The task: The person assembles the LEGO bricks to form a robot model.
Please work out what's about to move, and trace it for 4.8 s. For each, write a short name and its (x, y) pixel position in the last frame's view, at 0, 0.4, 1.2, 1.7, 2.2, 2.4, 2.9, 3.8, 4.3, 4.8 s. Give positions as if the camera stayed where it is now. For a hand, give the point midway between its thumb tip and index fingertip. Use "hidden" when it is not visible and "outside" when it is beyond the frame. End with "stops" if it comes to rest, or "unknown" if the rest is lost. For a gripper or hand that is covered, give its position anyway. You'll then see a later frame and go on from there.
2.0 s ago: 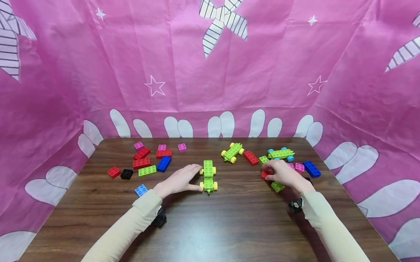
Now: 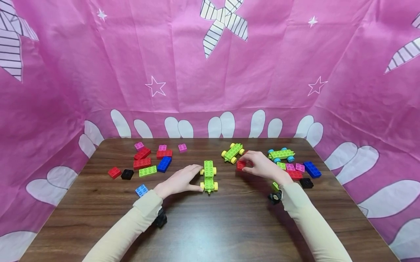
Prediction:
small red square brick: (241, 166) (233, 164) (222, 161) (216, 161) (213, 160) (212, 160) (210, 160) stops
right hand: (245, 167) (237, 165) (226, 163) (219, 163) (216, 162) (215, 163) (213, 162) stops

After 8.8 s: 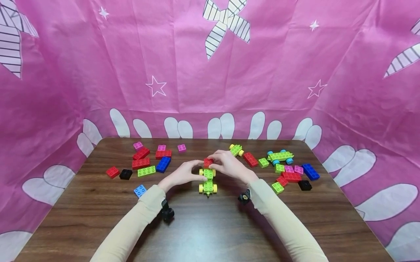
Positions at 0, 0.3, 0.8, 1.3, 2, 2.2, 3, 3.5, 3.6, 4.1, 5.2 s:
right hand: (211, 164) (211, 165) (211, 164) (211, 164) (211, 165) (211, 165) (214, 165) (213, 165) (213, 165) (214, 166) (221, 166)

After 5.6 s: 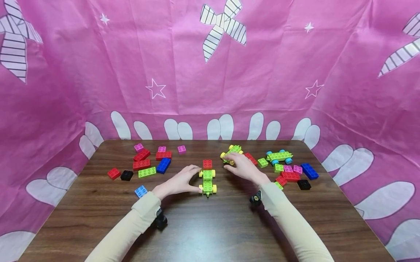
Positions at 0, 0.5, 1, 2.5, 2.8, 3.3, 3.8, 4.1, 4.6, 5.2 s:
small red square brick: (207, 164) (207, 164) (207, 164) (204, 161) (203, 160) (203, 157) (203, 154) (203, 152) (203, 149) (203, 146)
green car base with yellow wheels: (207, 181) (207, 181) (208, 181) (204, 178) (204, 176) (203, 173) (203, 170) (203, 168) (203, 165) (204, 161)
green car base with yellow wheels: (232, 153) (230, 153) (229, 156) (230, 169) (230, 175) (230, 177) (230, 181) (227, 186) stops
left hand: (205, 181) (206, 182) (206, 182) (203, 179) (202, 177) (202, 175) (202, 171) (201, 169) (202, 166) (203, 163)
right hand: (227, 164) (231, 162) (230, 166) (237, 175) (238, 178) (239, 180) (239, 184) (236, 189) stops

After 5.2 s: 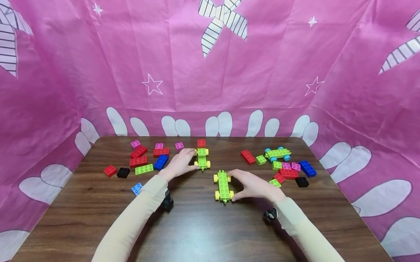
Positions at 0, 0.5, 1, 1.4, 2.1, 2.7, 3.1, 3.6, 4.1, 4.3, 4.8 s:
green car base with yellow wheels: (223, 186) (222, 186) (218, 187) (215, 186) (213, 187) (213, 187) (213, 187) (213, 187) (214, 187) (213, 187) hidden
small pink square brick: (179, 146) (179, 146) (179, 146) (179, 146) (179, 146) (181, 146) (181, 150) (181, 154) stops
left hand: (201, 161) (200, 165) (197, 170) (197, 173) (185, 154) (186, 149) (185, 153) (185, 155) stops
right hand: (232, 189) (231, 189) (227, 189) (225, 189) stops

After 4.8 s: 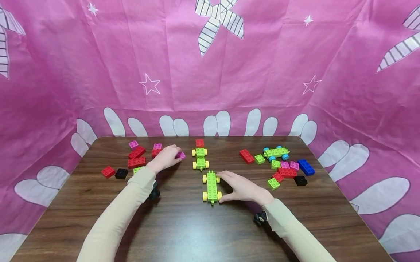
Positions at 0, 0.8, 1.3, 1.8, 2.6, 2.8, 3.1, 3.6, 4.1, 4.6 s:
small pink square brick: (181, 155) (183, 163) (188, 169) (197, 176) (207, 176) (208, 177) (208, 177) (208, 176) stops
left hand: (184, 157) (186, 164) (191, 171) (200, 177) (211, 178) (211, 179) (212, 179) stops

